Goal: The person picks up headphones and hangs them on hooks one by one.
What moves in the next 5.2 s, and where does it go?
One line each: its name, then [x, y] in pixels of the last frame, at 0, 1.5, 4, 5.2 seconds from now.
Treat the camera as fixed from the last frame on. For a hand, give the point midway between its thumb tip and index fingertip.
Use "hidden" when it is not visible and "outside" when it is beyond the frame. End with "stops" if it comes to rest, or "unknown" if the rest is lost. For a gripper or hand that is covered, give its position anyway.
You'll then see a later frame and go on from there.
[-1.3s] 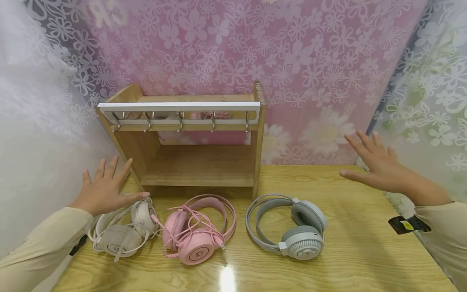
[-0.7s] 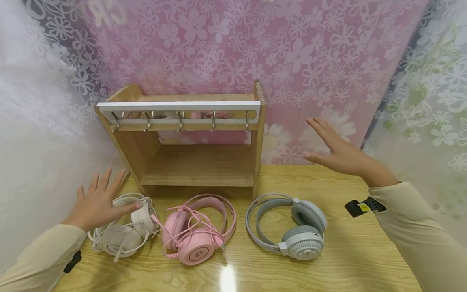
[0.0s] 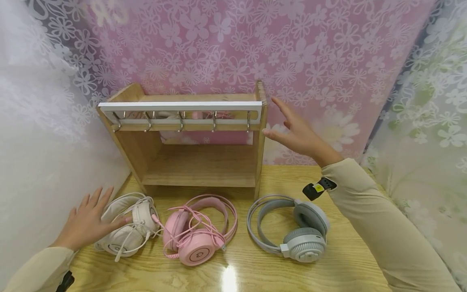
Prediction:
white headphones: [127, 226] [127, 226] hidden [107, 200]
left hand: [127, 200] [101, 222] unknown
right hand: [272, 114] [262, 106] stops

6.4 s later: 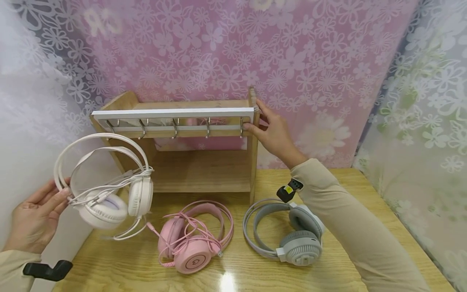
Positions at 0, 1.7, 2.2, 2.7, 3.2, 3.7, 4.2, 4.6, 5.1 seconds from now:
white headphones: [107, 186] hidden [121, 178] stops

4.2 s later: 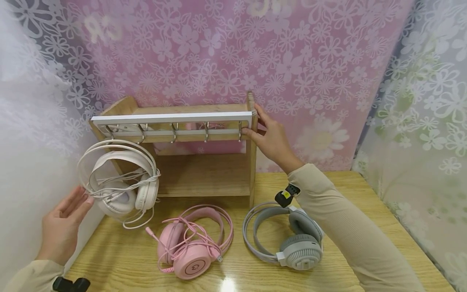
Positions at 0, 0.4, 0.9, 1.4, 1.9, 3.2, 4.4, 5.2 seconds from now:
pink headphones: [194, 242] [194, 242] [194, 242] [194, 242] [194, 242] [193, 242] [191, 245] [181, 229]
left hand: [93, 191] [105, 202] [136, 223] [160, 234] [171, 231] [175, 229] [174, 231] [157, 222]

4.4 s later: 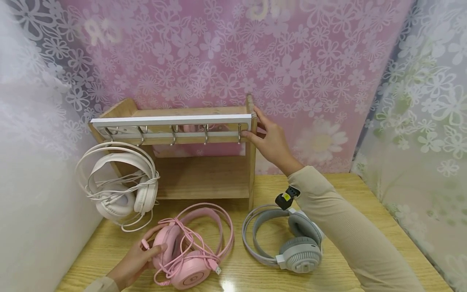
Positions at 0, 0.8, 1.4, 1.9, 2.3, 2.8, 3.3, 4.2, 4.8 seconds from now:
pink headphones: [190, 247] [180, 232] [162, 215] [150, 204] [150, 195] [155, 193] [159, 193] [171, 192] [177, 188]
left hand: [173, 233] [156, 224] [132, 217] [120, 210] [121, 203] [127, 204] [133, 208] [153, 213] [165, 210]

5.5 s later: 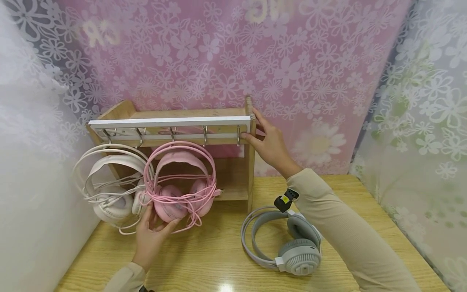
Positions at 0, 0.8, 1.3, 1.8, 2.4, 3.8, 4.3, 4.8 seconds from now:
left hand: [172, 208] [174, 203] [173, 204] [169, 208] [158, 210] [104, 151] [100, 136] [104, 123]

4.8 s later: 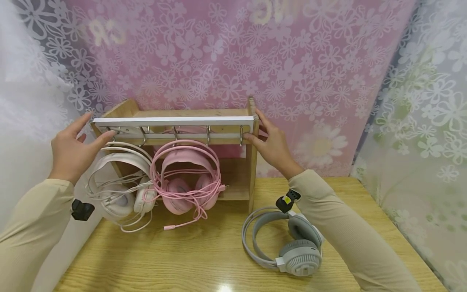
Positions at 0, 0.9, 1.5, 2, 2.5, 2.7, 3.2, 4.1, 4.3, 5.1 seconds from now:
right hand: [255, 122] [255, 122] [255, 122] [257, 124] [268, 149] [275, 159] [290, 187] [306, 213] [305, 216] [306, 222]

